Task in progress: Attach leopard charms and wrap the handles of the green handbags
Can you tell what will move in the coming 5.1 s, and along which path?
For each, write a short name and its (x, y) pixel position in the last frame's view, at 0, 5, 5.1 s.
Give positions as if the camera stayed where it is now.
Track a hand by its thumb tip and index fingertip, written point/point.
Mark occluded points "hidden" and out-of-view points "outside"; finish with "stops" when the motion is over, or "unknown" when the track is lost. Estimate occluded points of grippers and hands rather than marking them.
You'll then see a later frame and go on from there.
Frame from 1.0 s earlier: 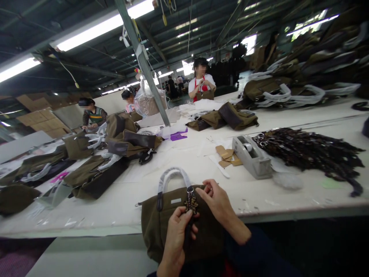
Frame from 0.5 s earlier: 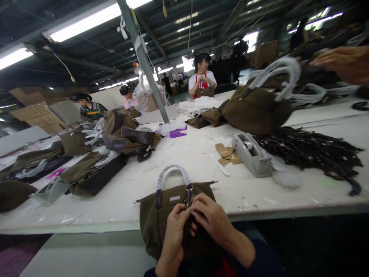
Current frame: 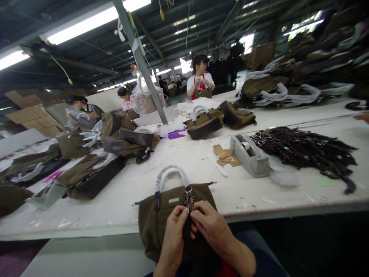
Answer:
leopard charm with dark tassel: (189, 203) (187, 190) (188, 189)
left hand: (188, 207)/(191, 212) (188, 186)/(185, 196) (190, 186)/(185, 197)
right hand: (195, 216)/(192, 219) (217, 237)/(212, 233) (215, 232)/(212, 231)

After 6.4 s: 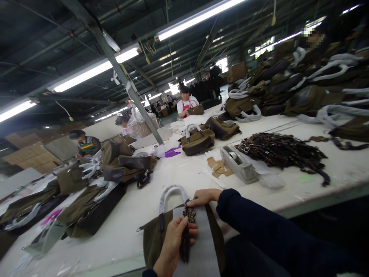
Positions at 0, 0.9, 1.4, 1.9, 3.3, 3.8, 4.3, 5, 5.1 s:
olive green handbag: (176, 236) (187, 209) (186, 210) (186, 211) (194, 212) (189, 214) (185, 210) (186, 213) (186, 214)
leopard charm with dark tassel: (190, 215) (204, 206) (204, 208) (203, 207) (203, 198) (205, 202) (205, 204) (203, 211) (201, 213)
white foam wrapping sheet: (199, 246) (194, 232) (194, 234) (194, 234) (206, 256) (191, 239) (193, 226) stops
left hand: (190, 216)/(191, 223) (205, 207)/(201, 215) (204, 206)/(200, 213) (203, 207)/(199, 214) (204, 195)/(199, 198) (207, 200)/(203, 205) (204, 202)/(203, 210) (203, 210)/(200, 218) (202, 211)/(199, 218)
right hand: (187, 206)/(197, 208) (219, 200)/(218, 196) (213, 202)/(212, 204) (218, 191)/(216, 193) (212, 228)/(217, 231) (209, 218)/(212, 231) (212, 214)/(211, 227) (207, 203)/(202, 201) (204, 205)/(201, 205)

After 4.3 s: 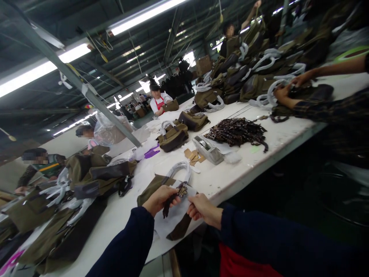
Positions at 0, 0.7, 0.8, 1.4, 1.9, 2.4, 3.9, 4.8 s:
leopard charm with dark tassel: (182, 192) (181, 198) (180, 200) (179, 201) (179, 198) hidden hidden hidden
white foam wrapping sheet: (173, 214) (175, 214) (175, 213) (171, 213) (170, 212) (168, 203) (161, 205) (161, 207)
left hand: (181, 190)/(180, 198) (181, 197)/(179, 205) (180, 198)/(178, 205) (177, 202)/(182, 198) (178, 200)/(181, 200) (171, 199)/(177, 196) (178, 204)/(183, 200) (177, 197)/(180, 199)
right hand: (189, 198)/(188, 209) (184, 190)/(180, 190) (183, 192)/(180, 194) (182, 200)/(179, 196) (185, 204)/(184, 204) (180, 197)/(181, 197) (182, 194)/(180, 194) (185, 205)/(181, 199)

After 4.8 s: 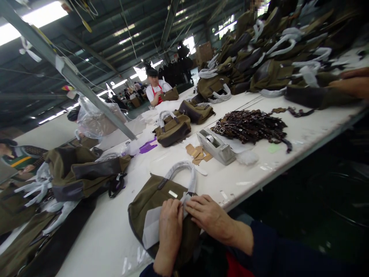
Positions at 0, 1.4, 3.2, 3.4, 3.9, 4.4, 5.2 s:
piece of clear tape: hidden hidden (195, 176) (180, 198) (183, 199) (183, 199) (180, 198)
left hand: (180, 206)/(183, 209) (181, 215)/(189, 208) (178, 214)/(186, 209) stops
right hand: (191, 218)/(186, 209) (190, 212)/(184, 204) (199, 180)/(202, 183) (178, 195)/(181, 199) (184, 202)/(184, 204) (185, 204)/(191, 200) (184, 201)/(186, 201)

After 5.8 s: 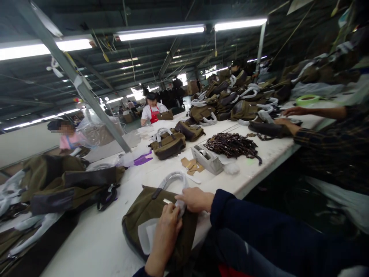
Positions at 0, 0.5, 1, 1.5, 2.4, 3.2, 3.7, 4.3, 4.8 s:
olive green handbag: (160, 223) (161, 224) (160, 224) (161, 224) (162, 228) (165, 220) (166, 218) (166, 220) (164, 221)
white foam wrapping sheet: (156, 229) (163, 225) (163, 229) (163, 230) (169, 230) (178, 221) stops
piece of clear tape: hidden hidden hidden hidden hidden hidden (212, 153) (217, 157) (209, 180)
left hand: (176, 219)/(182, 213) (153, 228)/(155, 225) (150, 233)/(155, 231) (148, 243)/(154, 246) (154, 248)/(152, 242) (181, 222)/(169, 214) (181, 231)/(170, 214) stops
right hand: (186, 205)/(177, 199) (173, 216)/(168, 209) (168, 218)/(168, 215) (170, 217)/(169, 218) (184, 227)/(185, 229) (201, 211)/(202, 219) (215, 156)/(216, 159) (218, 157)/(222, 160) (209, 180)/(211, 184)

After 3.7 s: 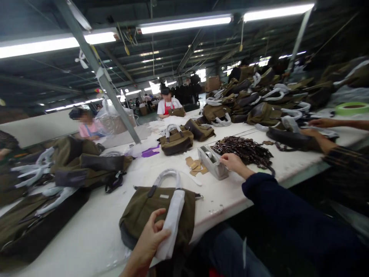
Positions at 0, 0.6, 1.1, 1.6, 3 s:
white foam wrapping sheet: (172, 222) (173, 218) (162, 220) (152, 229) (154, 225)
piece of clear tape: (217, 158) (221, 163) (209, 186) (167, 225) (167, 223)
left hand: (172, 231)/(164, 212) (171, 229)/(165, 212) (170, 230)/(165, 211) (169, 232)/(164, 212) (163, 224)/(160, 215)
right hand: (220, 161)/(220, 164) (223, 163)/(227, 167) (208, 185)/(211, 190) (169, 226)/(178, 232) (171, 230)/(166, 227)

